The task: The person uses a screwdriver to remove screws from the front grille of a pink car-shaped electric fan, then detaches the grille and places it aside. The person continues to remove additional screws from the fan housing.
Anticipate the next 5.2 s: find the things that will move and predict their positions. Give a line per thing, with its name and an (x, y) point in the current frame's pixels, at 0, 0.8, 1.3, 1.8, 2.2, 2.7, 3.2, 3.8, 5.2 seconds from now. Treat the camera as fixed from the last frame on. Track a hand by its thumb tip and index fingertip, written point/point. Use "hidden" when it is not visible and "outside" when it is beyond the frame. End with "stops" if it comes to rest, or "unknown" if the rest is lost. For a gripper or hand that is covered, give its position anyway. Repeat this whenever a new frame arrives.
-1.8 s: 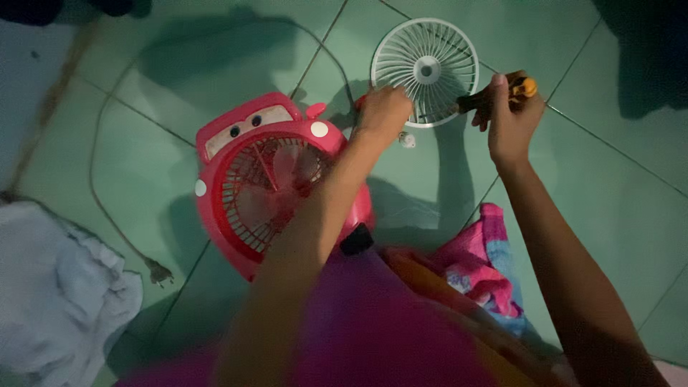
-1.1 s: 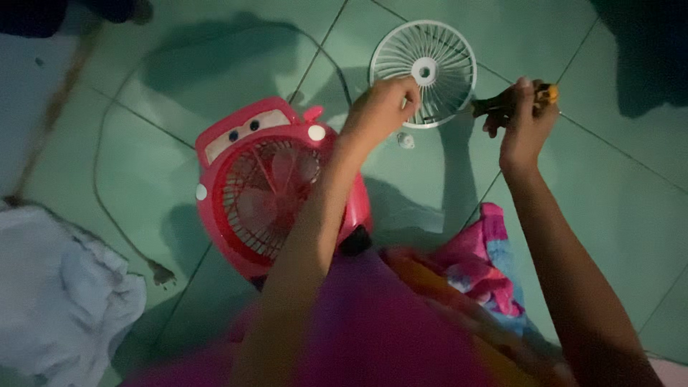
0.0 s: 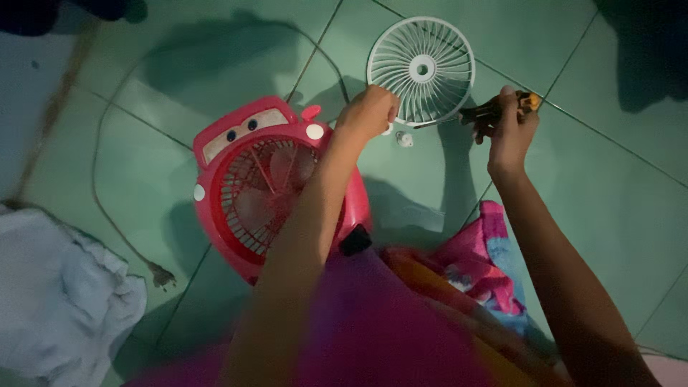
pink car-shaped electric fan: (279, 191) (279, 191) (279, 191) (279, 191) (279, 191) (279, 191) (279, 191) (279, 191) (294, 187)
black and orange screwdriver: (489, 111) (488, 113) (467, 120) (466, 119) (464, 118) (463, 120) (467, 112) (487, 112) (312, 150)
left hand: (383, 122)/(388, 119) (383, 100)/(386, 98) (367, 108)/(365, 78) (364, 110)/(366, 88) (361, 113)/(364, 88) (368, 103)/(371, 86) (370, 94)/(372, 85) (336, 108)/(337, 82) (233, 186)/(217, 178)
right hand: (509, 87)/(500, 103) (504, 90)/(494, 109) (473, 102)/(471, 115) (476, 97)/(472, 112) (471, 93)/(472, 115) (472, 100)/(469, 115) (478, 92)/(473, 108) (508, 87)/(498, 102) (302, 154)/(317, 136)

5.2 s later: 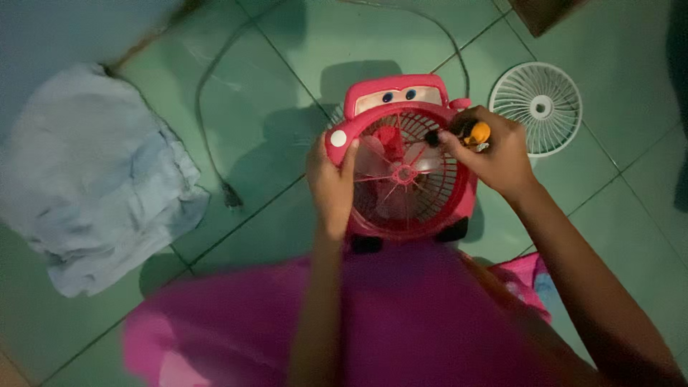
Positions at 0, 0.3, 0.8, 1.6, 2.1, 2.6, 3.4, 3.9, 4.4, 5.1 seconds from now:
pink car-shaped electric fan: (400, 164) (412, 170) (416, 168) (417, 162) (409, 164) (409, 164) (409, 170) (409, 168) (408, 168) (417, 169)
black and orange screwdriver: (449, 135) (444, 138) (448, 140) (448, 134) (428, 126) (422, 130) (422, 131) (426, 129) (417, 136) (427, 132)
left hand: (356, 141)/(335, 130) (371, 154)/(338, 134) (377, 148)/(347, 127) (377, 148)/(345, 126) (363, 141)/(336, 128) (361, 143)/(336, 131) (362, 149)/(327, 129) (361, 146)/(315, 127) (357, 149)/(321, 132) (360, 150)/(347, 142)
right hand: (442, 135)/(457, 126) (437, 141)/(449, 128) (442, 140)/(453, 129) (440, 136)/(453, 122) (418, 124)/(442, 112) (427, 153)/(408, 130) (430, 151)/(405, 136) (425, 128)/(459, 114) (416, 154)/(413, 128) (440, 163)/(414, 138)

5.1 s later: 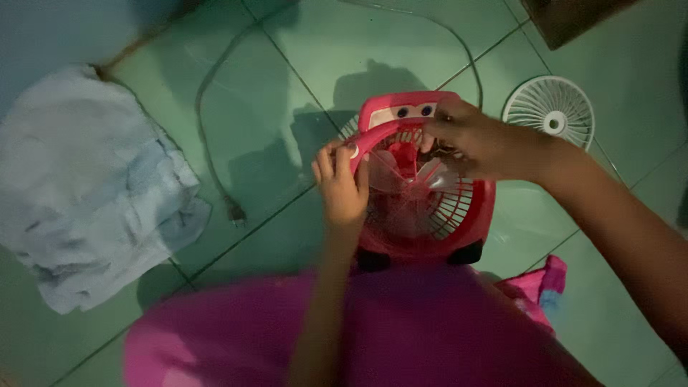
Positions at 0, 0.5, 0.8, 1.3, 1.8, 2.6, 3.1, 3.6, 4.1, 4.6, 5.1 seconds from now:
black and orange screwdriver: (434, 144) (433, 149) (432, 146) (440, 142) (436, 145) (453, 161) (458, 159) (454, 153) (461, 154) (454, 156) (456, 149)
left hand: (364, 159)/(350, 151) (366, 162)/(346, 150) (363, 163)/(347, 149) (362, 162)/(337, 146) (366, 162)/(330, 140) (368, 164)/(341, 154) (379, 162)/(345, 142) (380, 162)/(349, 143) stops
right hand: (447, 175)/(422, 149) (434, 160)/(418, 129) (454, 172)/(428, 163) (439, 143)/(451, 119) (441, 149)/(464, 127) (445, 169)/(465, 134) (450, 180)/(461, 135) (449, 169)/(472, 127) (451, 153)/(482, 119) (458, 172)/(468, 137) (458, 158)/(480, 131)

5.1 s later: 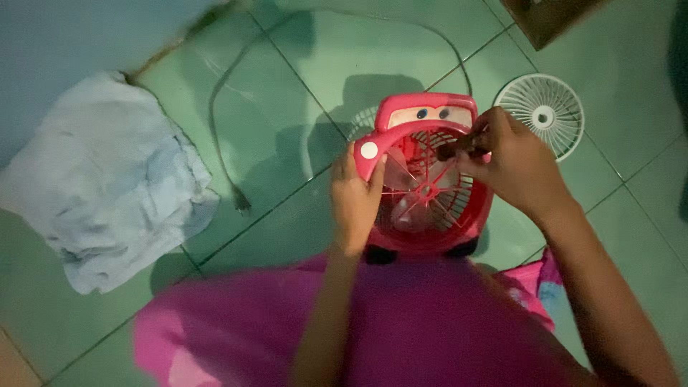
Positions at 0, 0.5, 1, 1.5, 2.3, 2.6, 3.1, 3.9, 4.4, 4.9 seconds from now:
right hand: (458, 156)/(480, 129) (479, 159)/(482, 143) (482, 156)/(487, 137) (459, 156)/(469, 128) (474, 151)/(501, 124) (480, 152)/(510, 126) (484, 148)/(509, 127) (480, 145)/(505, 124) (477, 148)/(501, 124) (477, 146)/(501, 128)

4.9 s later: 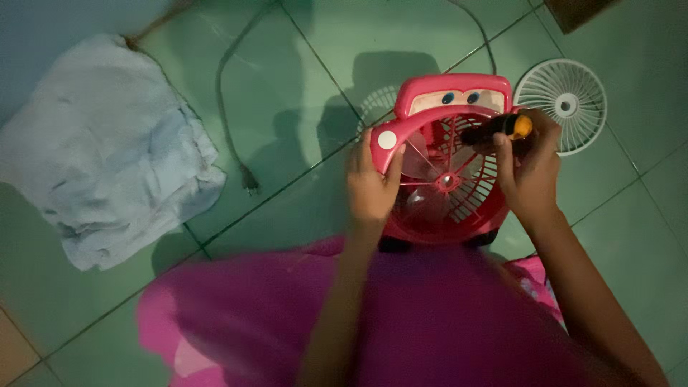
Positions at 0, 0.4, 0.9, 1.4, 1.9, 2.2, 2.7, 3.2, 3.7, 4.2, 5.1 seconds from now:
black and orange screwdriver: (484, 133) (482, 134) (484, 138) (477, 139) (464, 144) (459, 152) (461, 150) (463, 151) (482, 152) (472, 149) (477, 144)
right hand: (502, 136)/(530, 118) (501, 138)/(531, 116) (466, 141)/(516, 112) (471, 138)/(483, 125) (501, 135)/(491, 125) (499, 144)/(506, 122) (460, 171)/(463, 138) (464, 175)/(474, 137) (492, 162)/(523, 143) (471, 166)/(484, 134) (470, 155)/(488, 136)

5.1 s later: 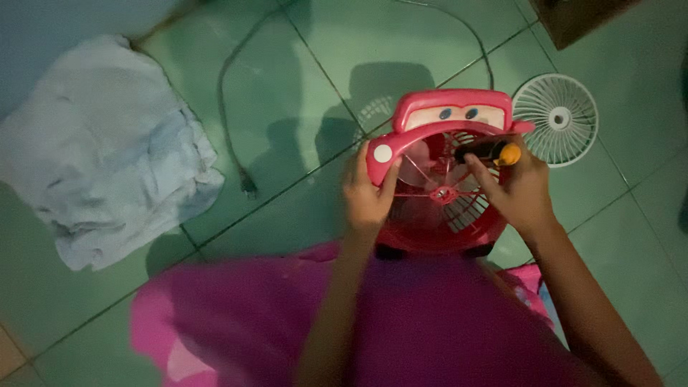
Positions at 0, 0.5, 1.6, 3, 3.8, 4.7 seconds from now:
black and orange screwdriver: (476, 153) (485, 150) (493, 152) (469, 186) (480, 159) (471, 165)
right hand: (469, 163)/(487, 145) (481, 155)/(494, 145) (487, 156)/(499, 144) (460, 197)/(478, 175) (465, 159)/(479, 146) (494, 168)/(475, 153)

